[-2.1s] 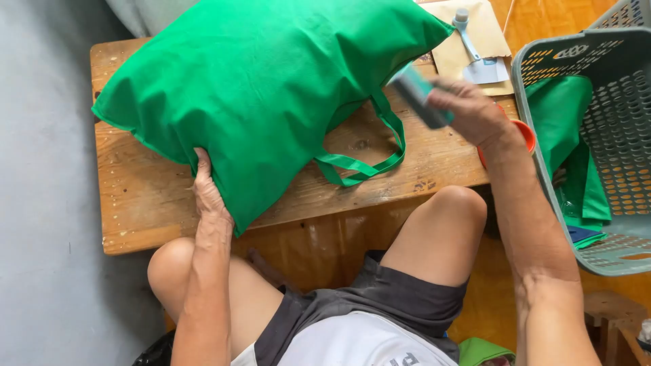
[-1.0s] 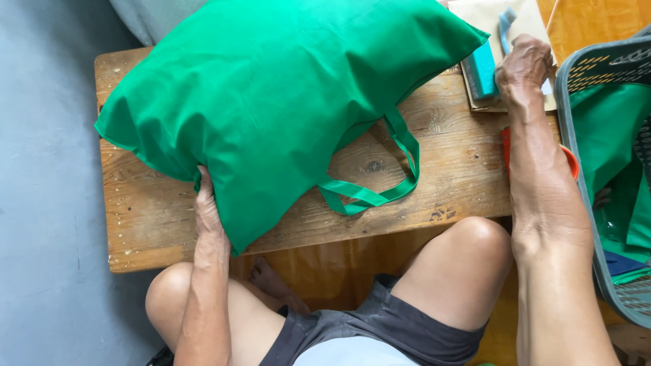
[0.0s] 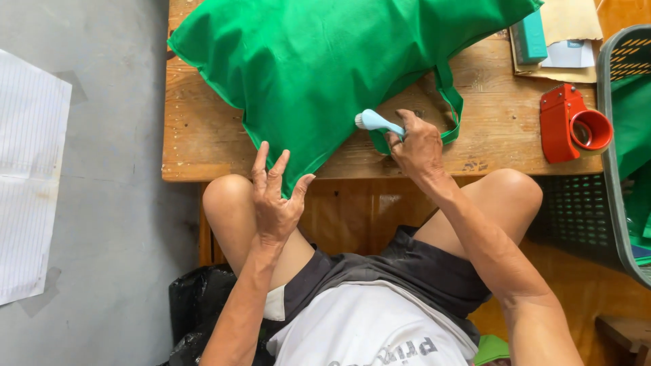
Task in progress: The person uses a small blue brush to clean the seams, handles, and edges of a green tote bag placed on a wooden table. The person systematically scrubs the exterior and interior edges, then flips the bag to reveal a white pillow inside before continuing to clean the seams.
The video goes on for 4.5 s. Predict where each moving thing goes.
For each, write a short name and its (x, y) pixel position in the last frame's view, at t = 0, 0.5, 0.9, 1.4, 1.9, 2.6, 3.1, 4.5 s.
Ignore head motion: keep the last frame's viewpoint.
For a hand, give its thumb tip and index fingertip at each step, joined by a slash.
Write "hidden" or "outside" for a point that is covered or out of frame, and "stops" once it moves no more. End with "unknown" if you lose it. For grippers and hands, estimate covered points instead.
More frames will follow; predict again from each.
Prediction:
stuffed green tote bag: (334, 49) (333, 44) (331, 46) (322, 54) (322, 55) (324, 52) (329, 49) (324, 50)
small light blue brush: (387, 125) (382, 71) (368, 61) (324, 171) (299, 184) (397, 118) (401, 103) (320, 151)
left hand: (311, 176)/(287, 152) (314, 171)/(294, 152) (298, 157)/(295, 159) (290, 148)/(292, 151) (288, 149)/(290, 153) (287, 151)/(289, 151) (298, 153)/(333, 134) (305, 118)/(322, 104)
right hand: (390, 133)/(397, 114) (383, 78)/(390, 81) (368, 69)/(377, 75) (330, 180)/(324, 160) (307, 189)/(300, 175) (376, 123)/(385, 135) (386, 113)/(397, 116) (320, 155)/(324, 157)

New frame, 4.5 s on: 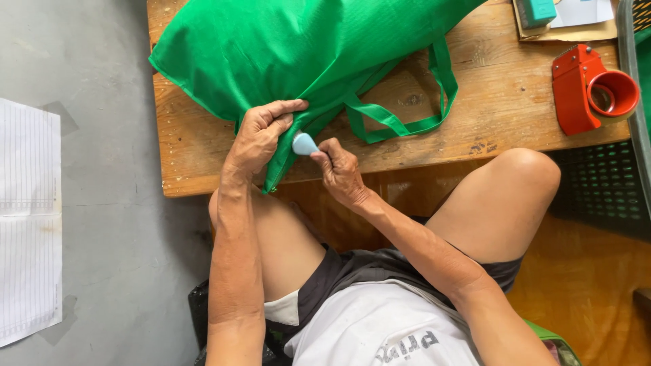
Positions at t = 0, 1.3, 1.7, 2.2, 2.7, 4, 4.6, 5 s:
stuffed green tote bag: (303, 43) (306, 32) (305, 23) (301, 23) (307, 25) (323, 8) (321, 4) (322, 3)
small light blue brush: (313, 150) (367, 81) (344, 100) (325, 114) (404, 43) (413, 23) outside outside
left hand: (292, 119)/(307, 103) (335, 25)/(330, 29) (332, 23)/(327, 26) (326, 20)/(323, 24) (319, 30)/(327, 21) outside outside outside
right hand: (315, 154)/(320, 155) (370, 86)/(373, 93) (348, 103)/(356, 106) (327, 118)/(337, 126) (408, 53)/(398, 51) (415, 25)/(420, 37) outside/(452, 3) outside

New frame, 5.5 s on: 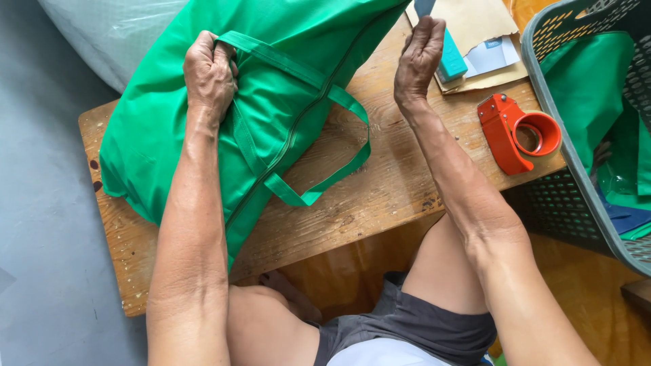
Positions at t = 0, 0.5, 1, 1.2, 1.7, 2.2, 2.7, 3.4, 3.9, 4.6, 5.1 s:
stuffed green tote bag: (244, 102) (246, 100) (245, 103) (243, 103) (243, 104) (239, 104) (236, 103) (245, 103) (228, 156) (236, 158) (231, 166)
small light blue brush: (424, 12) (413, 11) (380, 38) (379, 35) (365, 45) (317, 123) (334, 91) (468, 20) (427, 97) (336, 180) (324, 202)
left hand: (227, 41)/(226, 57) (227, 43)/(228, 57) (227, 41)/(228, 56) (227, 42)/(228, 57) (225, 43)/(229, 56) (225, 39)/(228, 56) (224, 38)/(229, 56) (236, 47)/(234, 59) (372, 278)/(353, 247) (214, 264)/(217, 267) (199, 239)/(200, 240)
right hand: (426, 21)/(416, 32) (425, 10)/(408, 31) (384, 40)/(383, 54) (382, 39)/(381, 52) (370, 44)/(367, 56) (317, 123)/(331, 124) (334, 94)/(343, 96) (477, 33)/(455, 45) (429, 118)/(425, 119) (337, 202)/(348, 194) (319, 217)/(334, 218)

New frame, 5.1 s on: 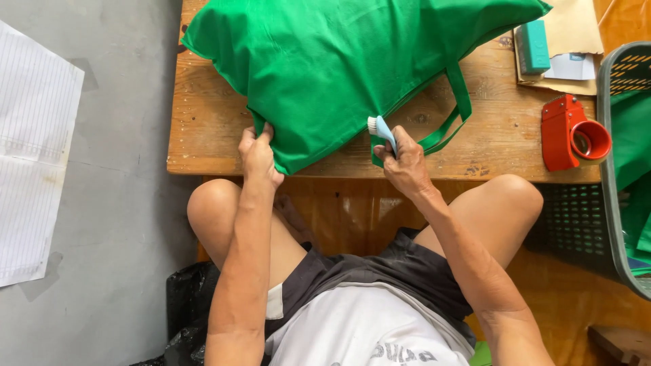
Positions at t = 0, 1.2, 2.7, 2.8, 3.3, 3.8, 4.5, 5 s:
stuffed green tote bag: (341, 56) (366, 37) (368, 61) stops
small light blue brush: (387, 134) (425, 88) (332, 160) (337, 141) (338, 162) (348, 165) (353, 189) (361, 157)
left hand: (271, 121)/(270, 124) (271, 78)/(246, 71) (332, 167)/(331, 162) (331, 169)/(331, 162) (331, 169)/(330, 161) (338, 180)/(334, 164) (338, 179)/(334, 163) (334, 128)/(336, 133)
right hand: (376, 147)/(390, 151) (401, 98)/(422, 106) (335, 162)/(349, 166) (338, 144)/(345, 143) (342, 158)/(350, 166) (351, 164)/(357, 170) (355, 190)/(360, 194) (362, 159)/(363, 161)

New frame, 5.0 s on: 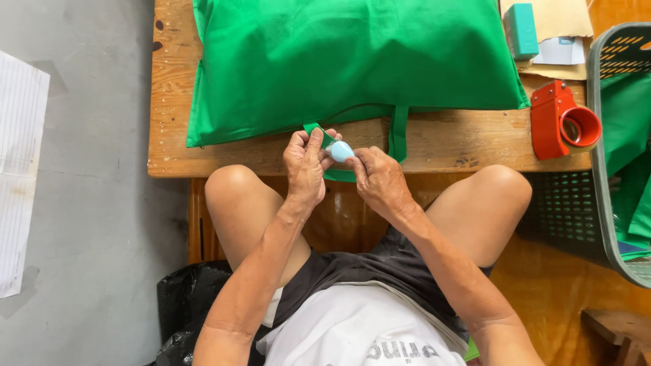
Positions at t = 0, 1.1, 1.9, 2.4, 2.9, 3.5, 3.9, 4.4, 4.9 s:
small light blue brush: (349, 157) (354, 162) (353, 161) (345, 165) (346, 165) (373, 148) (361, 161) (399, 128) (412, 108)
left hand: (319, 128)/(322, 132) (302, 142)/(321, 133) (305, 144)/(319, 136) (319, 153)/(325, 146) (324, 159)/(317, 157) (330, 156)/(317, 158) (342, 168)/(333, 164) (341, 173)/(336, 166) (343, 173)/(337, 168)
right hand: (349, 158)/(351, 160) (356, 163)/(351, 157) (355, 162)/(351, 157) (345, 169)/(348, 172) (346, 164)/(354, 169) (370, 149)/(381, 152) (359, 162)/(369, 165) (397, 132)/(409, 135) (409, 113)/(421, 117)

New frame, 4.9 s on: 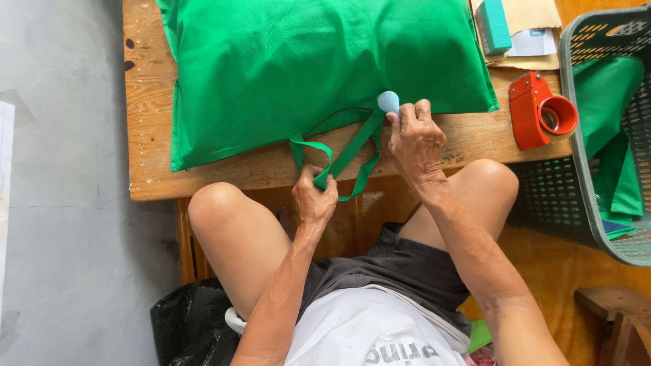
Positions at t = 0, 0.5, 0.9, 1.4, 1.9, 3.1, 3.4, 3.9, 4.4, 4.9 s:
stuffed green tote bag: (325, 55) (325, 55) (325, 55) (325, 55) (343, 35) (319, 36) (318, 34) stops
small light blue brush: (393, 110) (367, 151) (375, 134) (376, 147) (432, 109) (371, 66) (374, 76) (367, 100) (371, 87) (339, 31)
left hand: (330, 179)/(323, 174) (330, 178)/(323, 173) (331, 178)/(324, 174) (340, 184)/(336, 177) (351, 31)/(325, 63) outside/(309, 8) outside/(305, 7) outside/(306, 8) outside/(307, 0) outside/(300, 4)
right hand: (390, 115)/(402, 118) (368, 150)/(378, 151) (375, 134)/(384, 137) (381, 143)/(377, 154) (439, 111)/(431, 120) (377, 78)/(370, 53) (386, 88)/(375, 66) (376, 110)/(364, 90) (377, 97)/(370, 76) (345, 39)/(338, 15)

